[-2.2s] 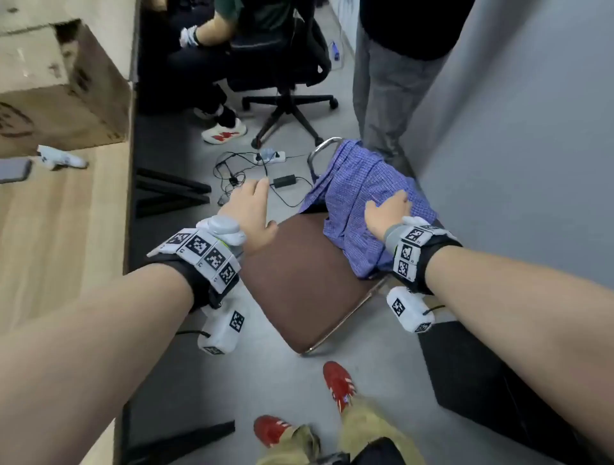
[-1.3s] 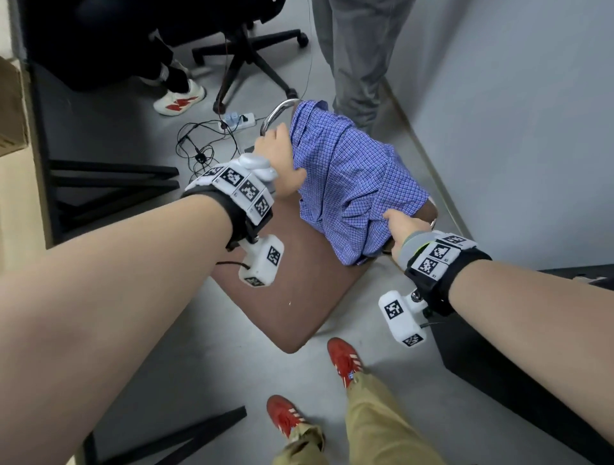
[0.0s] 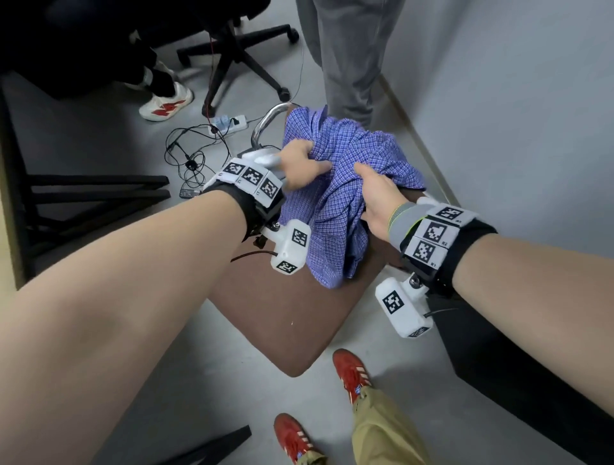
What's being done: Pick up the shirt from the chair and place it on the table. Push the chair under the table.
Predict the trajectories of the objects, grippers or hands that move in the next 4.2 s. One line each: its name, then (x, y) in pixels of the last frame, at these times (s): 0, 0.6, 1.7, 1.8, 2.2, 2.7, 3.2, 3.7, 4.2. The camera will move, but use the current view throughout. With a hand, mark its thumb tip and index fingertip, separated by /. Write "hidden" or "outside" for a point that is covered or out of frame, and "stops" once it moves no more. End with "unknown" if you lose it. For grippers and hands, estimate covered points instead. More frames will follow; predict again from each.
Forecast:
blue checked shirt: (341, 187) (292, 191) outside outside outside outside outside outside outside
left hand: (328, 164)/(321, 167) (277, 165)/(222, 93) outside outside outside outside outside outside outside
right hand: (353, 165)/(347, 173) (286, 126)/(276, 131) outside outside outside outside outside outside (15, 419)/(18, 368)

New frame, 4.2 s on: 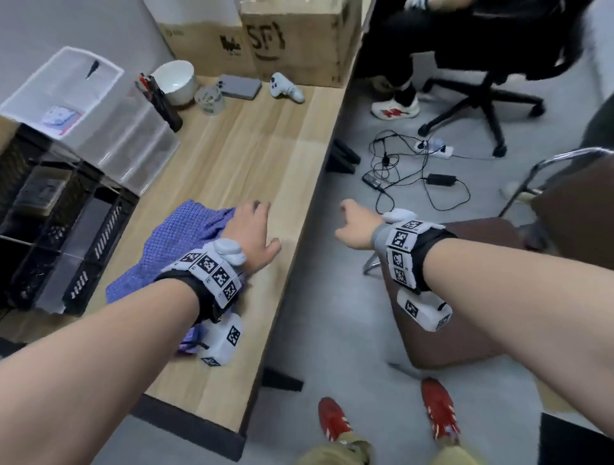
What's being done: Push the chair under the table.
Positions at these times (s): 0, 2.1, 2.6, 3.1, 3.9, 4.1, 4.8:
brown padded chair with chrome frame: (489, 278) (525, 245) (431, 251) (364, 244) (355, 216) (346, 213) (338, 204)
left hand: (276, 241)/(264, 210) outside/(607, 298) (512, 321)/(508, 320) (409, 304)/(399, 304) (325, 275)/(351, 277) (308, 279)/(326, 276) (290, 271)/(310, 284)
right hand: (338, 230)/(343, 204) (603, 203)/(609, 218) (487, 213)/(493, 217) (416, 207)/(415, 206) (390, 152)/(380, 173) (374, 139)/(367, 165) (346, 126)/(344, 148)

